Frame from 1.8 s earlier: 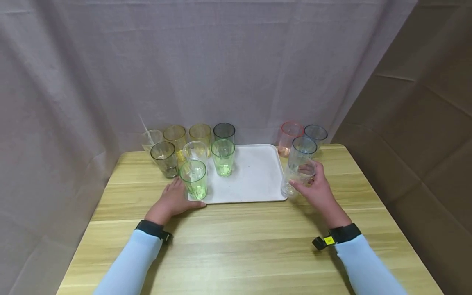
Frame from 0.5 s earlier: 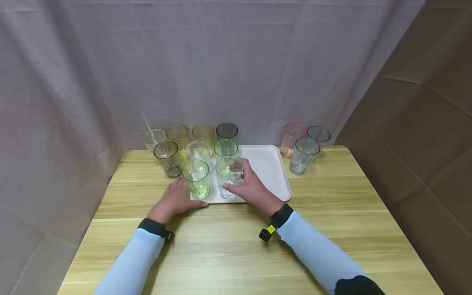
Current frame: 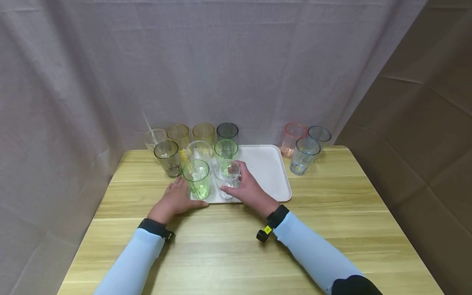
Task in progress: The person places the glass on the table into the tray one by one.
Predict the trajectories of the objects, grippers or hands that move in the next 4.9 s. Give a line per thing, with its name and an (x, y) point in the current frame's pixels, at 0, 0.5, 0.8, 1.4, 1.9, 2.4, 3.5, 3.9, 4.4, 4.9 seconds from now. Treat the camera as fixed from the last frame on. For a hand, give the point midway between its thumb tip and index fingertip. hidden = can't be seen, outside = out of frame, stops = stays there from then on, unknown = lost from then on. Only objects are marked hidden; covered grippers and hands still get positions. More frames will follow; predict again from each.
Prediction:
blue glass: (304, 156) (304, 156) (304, 156) (305, 156) (303, 156) (275, 152) (252, 139) stops
right hand: (234, 174) (241, 174) (285, 162) (314, 153) (311, 152) (284, 148) (261, 136) (261, 137) (277, 146) (317, 156)

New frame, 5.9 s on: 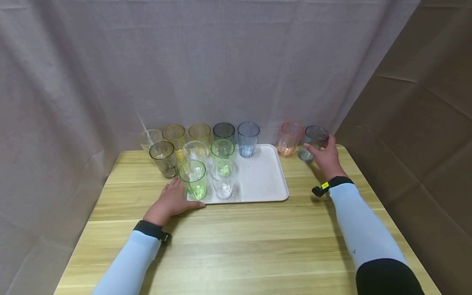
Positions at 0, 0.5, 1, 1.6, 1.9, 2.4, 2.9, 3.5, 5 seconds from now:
blue glass: (313, 143) (313, 149) (287, 149) (255, 151) (250, 155) stops
pink glass: (289, 139) (289, 139) (289, 139) (289, 139) (289, 139) (289, 139) (289, 139) (289, 139) (279, 169)
right hand: (323, 139) (324, 143) (298, 143) (265, 145) (261, 148) (259, 151) (266, 154) (302, 136) (288, 163)

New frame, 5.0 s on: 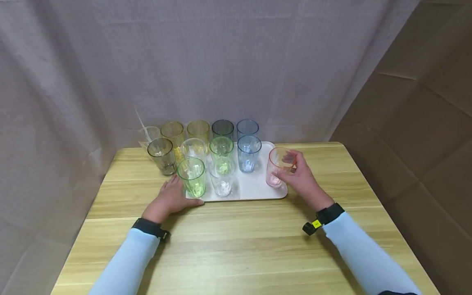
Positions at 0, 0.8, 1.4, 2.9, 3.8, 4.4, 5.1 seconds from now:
pink glass: (279, 167) (251, 173) stops
smoky grey glass: (163, 157) (163, 157) (163, 157) (157, 176) (242, 213) (261, 206) (283, 160)
right hand: (287, 161) (260, 170) (258, 171) (283, 185) (250, 213) (268, 208) (290, 161)

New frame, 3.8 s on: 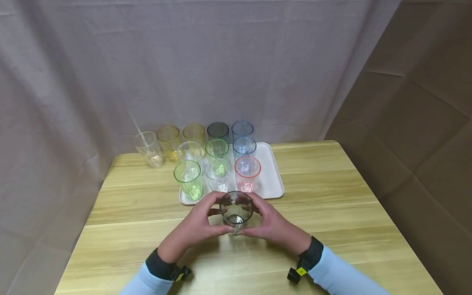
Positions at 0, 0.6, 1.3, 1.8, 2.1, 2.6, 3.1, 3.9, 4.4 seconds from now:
smoky grey glass: (237, 212) (256, 206) (278, 159) (267, 133) (266, 137) stops
left hand: (240, 212) (220, 207) (200, 207) (197, 209) (195, 210) (195, 210) (195, 209) (182, 196) (150, 145)
right hand: (246, 213) (264, 207) (285, 160) (277, 132) (275, 135) (274, 137) (289, 159) (281, 201) (281, 204)

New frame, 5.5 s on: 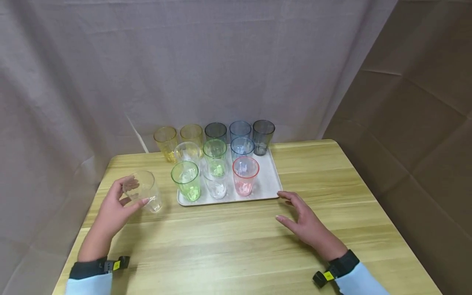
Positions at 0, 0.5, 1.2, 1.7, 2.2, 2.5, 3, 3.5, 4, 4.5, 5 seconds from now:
clear glass: (146, 192) (189, 213) (242, 221) (264, 215) (278, 183) (274, 157) (266, 153) stops
left hand: (151, 186) (197, 209) (249, 220) (217, 216) (210, 219) (210, 220) (207, 222) (206, 221) (199, 217) (189, 210) (165, 149)
right hand: (284, 205) (272, 208) (247, 222) (268, 217) (285, 180) (281, 155) (274, 150) (276, 153) (288, 186) (291, 202) (289, 203)

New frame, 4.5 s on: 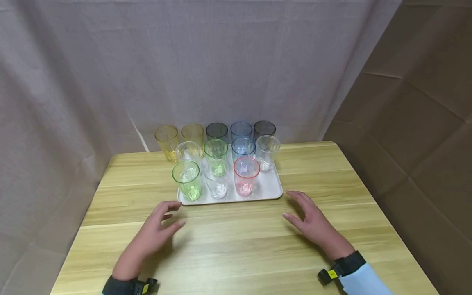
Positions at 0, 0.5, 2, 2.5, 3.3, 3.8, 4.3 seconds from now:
amber glass: (168, 143) (168, 143) (166, 206) (230, 224) (261, 221) (276, 189) (271, 174)
left hand: (190, 210) (166, 148) (172, 203) (235, 220) (218, 215) (208, 216) (206, 216)
right hand: (292, 202) (290, 203) (285, 207) (259, 218) (268, 218) (285, 185) (281, 170)

